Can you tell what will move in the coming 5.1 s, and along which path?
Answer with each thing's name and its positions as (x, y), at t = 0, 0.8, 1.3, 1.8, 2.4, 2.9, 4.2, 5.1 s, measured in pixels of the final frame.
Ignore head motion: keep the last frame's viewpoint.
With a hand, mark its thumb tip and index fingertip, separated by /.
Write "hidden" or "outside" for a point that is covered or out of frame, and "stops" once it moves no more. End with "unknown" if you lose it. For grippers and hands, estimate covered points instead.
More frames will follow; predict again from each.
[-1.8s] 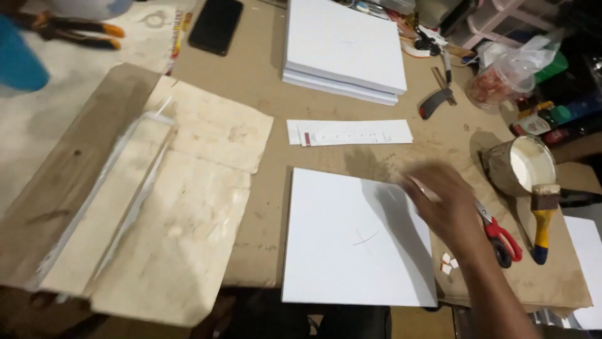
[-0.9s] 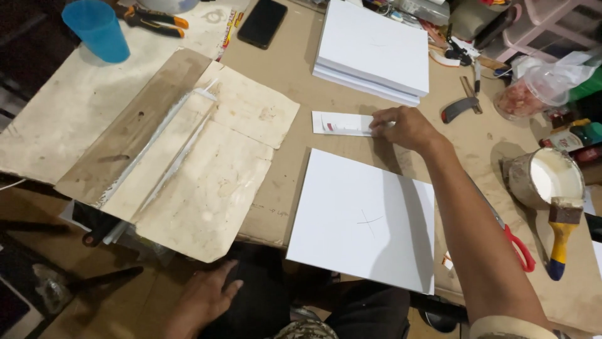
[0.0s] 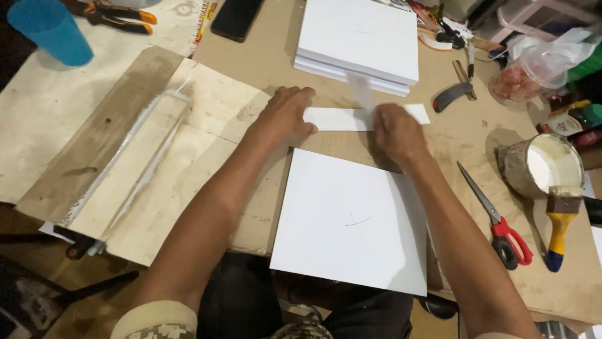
white printed paper strip with a maroon mark: (364, 99) (231, 215) (118, 188) (35, 169) (99, 166) (103, 163) (138, 164) (138, 164)
plain white paper strip: (353, 119) (353, 119) (353, 119) (353, 119) (353, 119) (353, 119) (370, 121) (370, 124)
left hand: (310, 129)/(312, 98) (239, 201)/(253, 199) (87, 301)/(79, 295) (93, 270)/(73, 246) (121, 253)/(103, 213) (124, 257)/(101, 208) (364, 149)/(364, 111) (337, 129)/(343, 139)
right hand: (382, 118)/(380, 112) (281, 222)/(269, 228) (148, 183)/(161, 185) (94, 180)/(119, 187) (152, 108)/(157, 106) (145, 103)/(156, 104) (526, 270)/(497, 286) (486, 268)/(465, 286)

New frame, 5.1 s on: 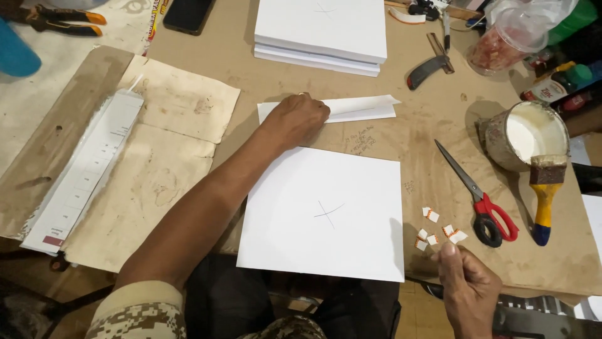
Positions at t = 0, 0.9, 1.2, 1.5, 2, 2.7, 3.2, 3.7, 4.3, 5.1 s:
plain white paper strip: (334, 107) (332, 110) (337, 89) (325, 105) (337, 96) (209, 37) (392, 267) (361, 276) (357, 290) (297, 252)
left hand: (300, 116)/(306, 125) (312, 117)/(303, 128) (312, 108)/(316, 102) (309, 113)/(315, 105) (306, 116)/(307, 97) (212, 77)/(233, 72) (287, 280)/(275, 208) (290, 290)/(287, 251) (253, 284)/(253, 272) (206, 260)/(204, 236)
right hand: (449, 246)/(431, 266) (382, 226)/(375, 233) (367, 165)/(365, 162) (332, 121)/(326, 116) (342, 127)/(332, 111) (331, 127)/(327, 111) (359, 249)/(349, 225) (349, 283)/(345, 256) (374, 303)/(396, 259) (385, 294)/(384, 283)

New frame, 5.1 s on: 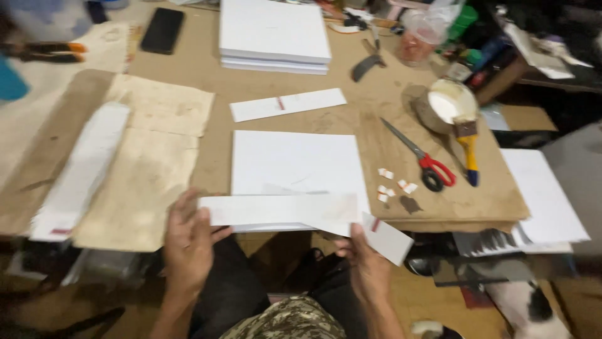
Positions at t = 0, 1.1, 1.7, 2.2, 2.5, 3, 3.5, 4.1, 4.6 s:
plain white paper strip: (280, 208) (314, 225) (307, 196) (309, 197) (310, 198) (314, 197) (317, 199) (319, 196) (327, 193)
white printed paper strip with a maroon mark: (334, 224) (357, 216) (329, 187) hidden hidden hidden hidden hidden hidden
left hand: (205, 210)/(200, 196) (262, 219)/(248, 177) (255, 195)/(258, 174) (253, 207)/(251, 158) (249, 199)/(243, 160) (247, 204)/(241, 150) (260, 194)/(250, 148) (266, 193)/(256, 150) (262, 183)/(253, 149)
right hand: (356, 229)/(355, 226) (356, 227)/(355, 242) (373, 202)/(378, 191) (360, 216)/(380, 184) (372, 211)/(388, 187) (366, 220)/(388, 188) (385, 223)/(404, 199) (390, 220)/(401, 206) (399, 217)/(407, 212)

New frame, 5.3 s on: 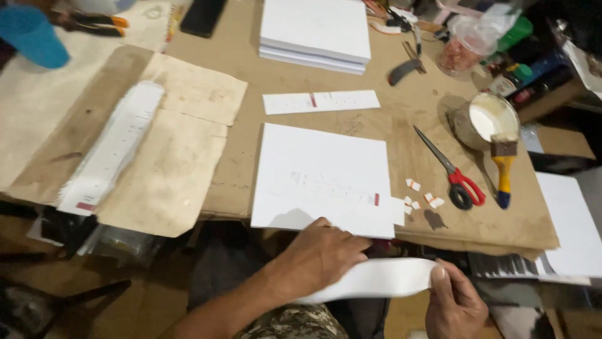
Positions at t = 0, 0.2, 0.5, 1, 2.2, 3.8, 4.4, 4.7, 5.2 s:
plain white paper strip: (362, 280) (390, 279) (394, 312) (389, 282) (372, 280) (310, 227) (313, 232) (306, 235) (348, 217)
white printed paper strip with a maroon mark: (339, 193) (339, 193) (339, 193) (339, 193) (339, 193) (339, 193) (339, 193) (348, 182) (371, 203)
left hand: (366, 261)/(358, 250) (349, 249)/(348, 251) (394, 301)/(398, 276) (385, 276)/(381, 276) (375, 297)/(375, 275) (279, 216)/(282, 208) (292, 224)/(292, 217) (289, 228)/(290, 208) (339, 196)/(344, 190)
right hand: (442, 270)/(442, 264) (462, 283)/(462, 278) (425, 286)/(420, 281) (443, 326)/(471, 311) (395, 283)/(408, 262) (530, 334)/(508, 328) (374, 207)/(390, 177) (392, 210)/(388, 207) (392, 228)/(388, 227)

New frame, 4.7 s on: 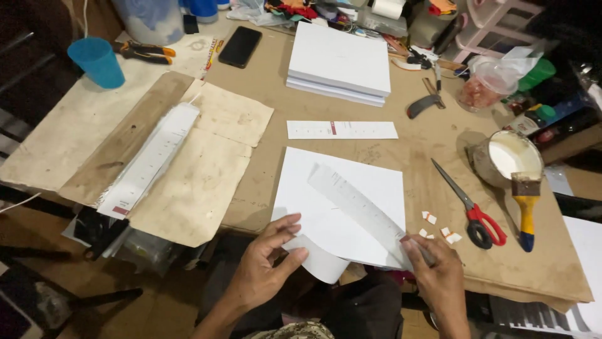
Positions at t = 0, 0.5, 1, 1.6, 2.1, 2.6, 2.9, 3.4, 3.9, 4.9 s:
plain white paper strip: (320, 261) (362, 246) (354, 270) (400, 267) (381, 272) (377, 275) (377, 261) (368, 263) (425, 245) (340, 239)
white printed paper strip with a maroon mark: (365, 212) (386, 234) (381, 279) (376, 248) hidden hidden hidden hidden hidden hidden
left hand: (304, 252)/(307, 232) (355, 224)/(360, 220) (372, 223)/(363, 172) (364, 227)/(379, 211) (373, 245)/(388, 221) (374, 248)/(388, 231) (344, 222)/(360, 205) (375, 228)/(391, 223) (351, 286)/(353, 244) (298, 237)/(300, 225)
right hand: (407, 244)/(403, 241) (408, 263)/(403, 261) (398, 278)/(400, 254) (435, 243)/(433, 243) (391, 240)/(395, 235) (388, 244)/(395, 236) (388, 279)/(381, 276) (354, 285)/(361, 293) (438, 236)/(430, 245) (336, 253)/(343, 224)

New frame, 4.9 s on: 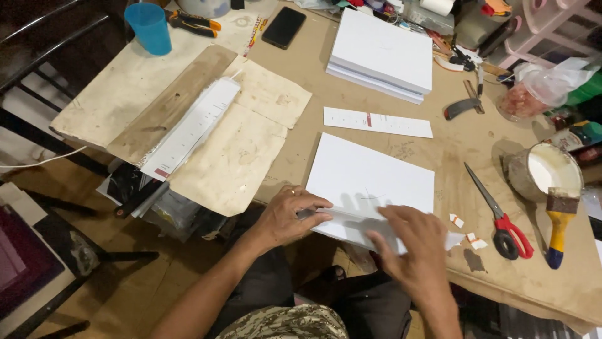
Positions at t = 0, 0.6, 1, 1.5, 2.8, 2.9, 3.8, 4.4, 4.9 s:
plain white paper strip: (372, 226) (355, 225) (356, 227) (373, 219) (371, 218) (369, 222) (369, 220) (370, 217) (365, 213)
left hand: (329, 219)/(331, 208) (320, 217)/(325, 198) (327, 216)/(329, 209) (320, 203)/(313, 198) (311, 198)/(312, 195) (309, 197)/(310, 196) (312, 200)/(309, 192) (312, 198)/(311, 191) (312, 198)/(308, 186)
right hand: (367, 238)/(377, 211) (359, 228)/(357, 209) (365, 229)/(360, 211) (435, 234)/(445, 229) (433, 233)/(442, 236) (438, 237)/(445, 233) (442, 242)/(445, 237) (415, 258)/(418, 246) (426, 234)/(428, 227)

